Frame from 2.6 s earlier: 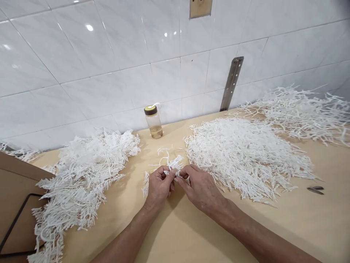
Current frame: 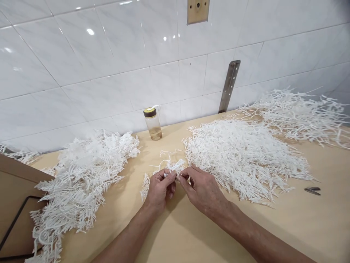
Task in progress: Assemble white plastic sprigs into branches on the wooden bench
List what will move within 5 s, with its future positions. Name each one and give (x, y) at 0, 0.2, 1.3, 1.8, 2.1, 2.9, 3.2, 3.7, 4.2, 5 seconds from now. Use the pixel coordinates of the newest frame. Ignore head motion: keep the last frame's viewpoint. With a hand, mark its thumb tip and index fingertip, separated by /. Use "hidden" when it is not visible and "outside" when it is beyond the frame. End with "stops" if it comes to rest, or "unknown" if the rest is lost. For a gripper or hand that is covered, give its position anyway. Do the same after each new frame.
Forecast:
left hand: (177, 171)/(175, 181) (177, 171)/(175, 180) (177, 171)/(173, 179) (178, 171)/(175, 182) (178, 171)/(174, 181) (170, 166)/(178, 168) (175, 169)/(182, 169) (182, 176)/(180, 178) (177, 172)/(179, 180) (184, 177)/(180, 184)
right hand: (182, 176)/(182, 181) (183, 175)/(184, 181) (220, 150)/(221, 141) (180, 177)/(177, 180) (183, 175)/(183, 180) (200, 160)/(197, 160) (183, 174)/(182, 177) (187, 171)/(186, 176) (186, 169)/(186, 174) (182, 172)/(184, 175)

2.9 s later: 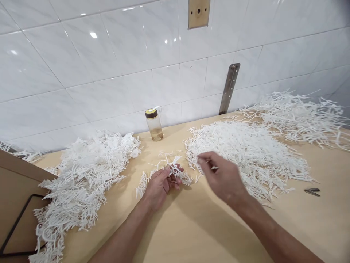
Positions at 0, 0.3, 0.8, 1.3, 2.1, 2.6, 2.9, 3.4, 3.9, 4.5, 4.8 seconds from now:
left hand: (171, 166)/(179, 168) (176, 168)/(183, 169) (183, 175)/(180, 178) (178, 172)/(180, 179) (184, 176)/(181, 184) (182, 174)/(179, 175) (181, 173)/(178, 177) (184, 178)/(180, 178) (181, 174)/(180, 185) (185, 176)/(179, 182) (182, 173)/(176, 181)
right hand: (201, 160)/(198, 160) (184, 174)/(183, 176) (188, 171)/(187, 176) (187, 169)/(187, 174) (183, 172)/(185, 175) (183, 174)/(185, 179) (185, 173)/(185, 174) (187, 175)/(187, 176) (187, 174)/(189, 176) (189, 174)/(189, 176) (187, 176)/(189, 180)

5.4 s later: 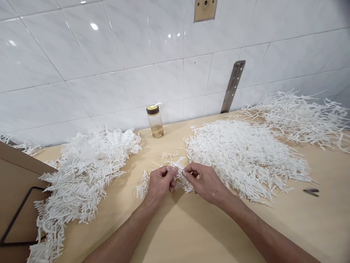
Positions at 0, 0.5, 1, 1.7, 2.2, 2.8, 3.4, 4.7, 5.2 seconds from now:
left hand: (178, 167)/(176, 177) (181, 168)/(180, 175) (183, 172)/(177, 178) (178, 167)/(176, 175) (179, 166)/(178, 172) (184, 171)/(179, 181) (180, 168)/(178, 173) (179, 168)/(177, 173) (181, 168)/(181, 171)
right hand: (185, 172)/(185, 177) (187, 171)/(187, 176) (189, 172)/(188, 177) (227, 145)/(229, 142) (185, 170)/(183, 173) (191, 168)/(188, 170) (193, 165)/(192, 169) (207, 153)/(208, 156) (180, 167)/(182, 180)

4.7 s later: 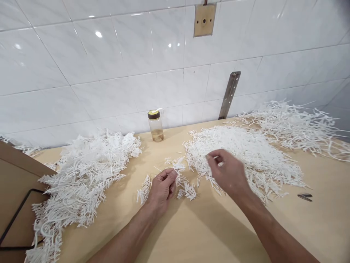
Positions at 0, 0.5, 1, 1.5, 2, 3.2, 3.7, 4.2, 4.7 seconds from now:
left hand: (180, 171)/(177, 176) (181, 171)/(181, 175) (184, 173)/(183, 174) (185, 175)/(184, 173) (183, 173)/(177, 182) (184, 176)/(182, 179) (181, 175)/(178, 182) (179, 171)/(175, 180) (178, 170)/(175, 178)
right hand: (206, 157)/(207, 160) (180, 170)/(183, 183) (181, 178)/(186, 181) (181, 176)/(186, 180) (183, 181)/(190, 185) (182, 180)/(188, 187) (184, 181)/(190, 187) (203, 164)/(202, 167) (188, 175)/(184, 172)

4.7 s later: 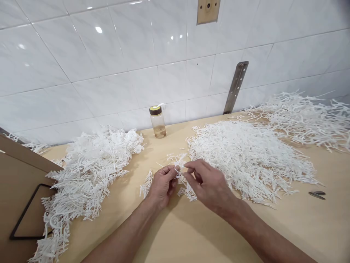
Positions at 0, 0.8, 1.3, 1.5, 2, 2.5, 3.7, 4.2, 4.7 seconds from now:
white plastic sprig cluster: (180, 164) (179, 165) (182, 163) (182, 163) (186, 162) (182, 170) (187, 166) (184, 165) (178, 162)
left hand: (180, 167)/(177, 175) (180, 170)/(178, 175) (183, 169)/(178, 175) (183, 171)/(178, 176) (187, 171)/(178, 179) (188, 178)/(180, 182) (188, 169)/(180, 180) (188, 170)/(180, 180) (180, 166)/(177, 173)
right hand: (190, 171)/(186, 168) (183, 177)/(174, 172) (183, 176)/(180, 178) (184, 177)/(178, 174) (184, 179)/(181, 174) (182, 182)/(182, 187) (187, 180)/(185, 179) (187, 183)/(186, 188) (190, 172)/(190, 176)

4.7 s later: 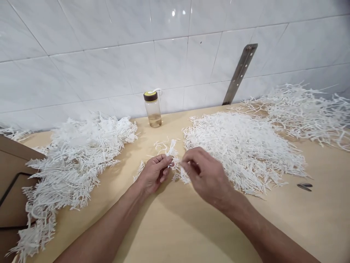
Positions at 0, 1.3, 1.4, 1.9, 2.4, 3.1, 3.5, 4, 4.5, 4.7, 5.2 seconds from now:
white plastic sprig cluster: (172, 153) (179, 158) (179, 158) (174, 157) (172, 159) (172, 157) stops
left hand: (173, 157)/(170, 164) (181, 162)/(179, 174) (180, 162)/(178, 174) (176, 158)/(172, 168) (172, 158)/(170, 164) (172, 158)/(170, 168) (172, 157)/(168, 168) (174, 159)/(170, 167) (173, 157)/(171, 163) stops
right hand: (184, 164)/(184, 168) (189, 156)/(189, 158) (188, 157)/(188, 159) (187, 160)/(186, 163) (180, 166)/(181, 166) (178, 168)/(183, 170) (179, 167)/(180, 171) (179, 164)/(183, 169) (181, 164)/(183, 170) (181, 162)/(183, 169) (180, 160)/(183, 166)

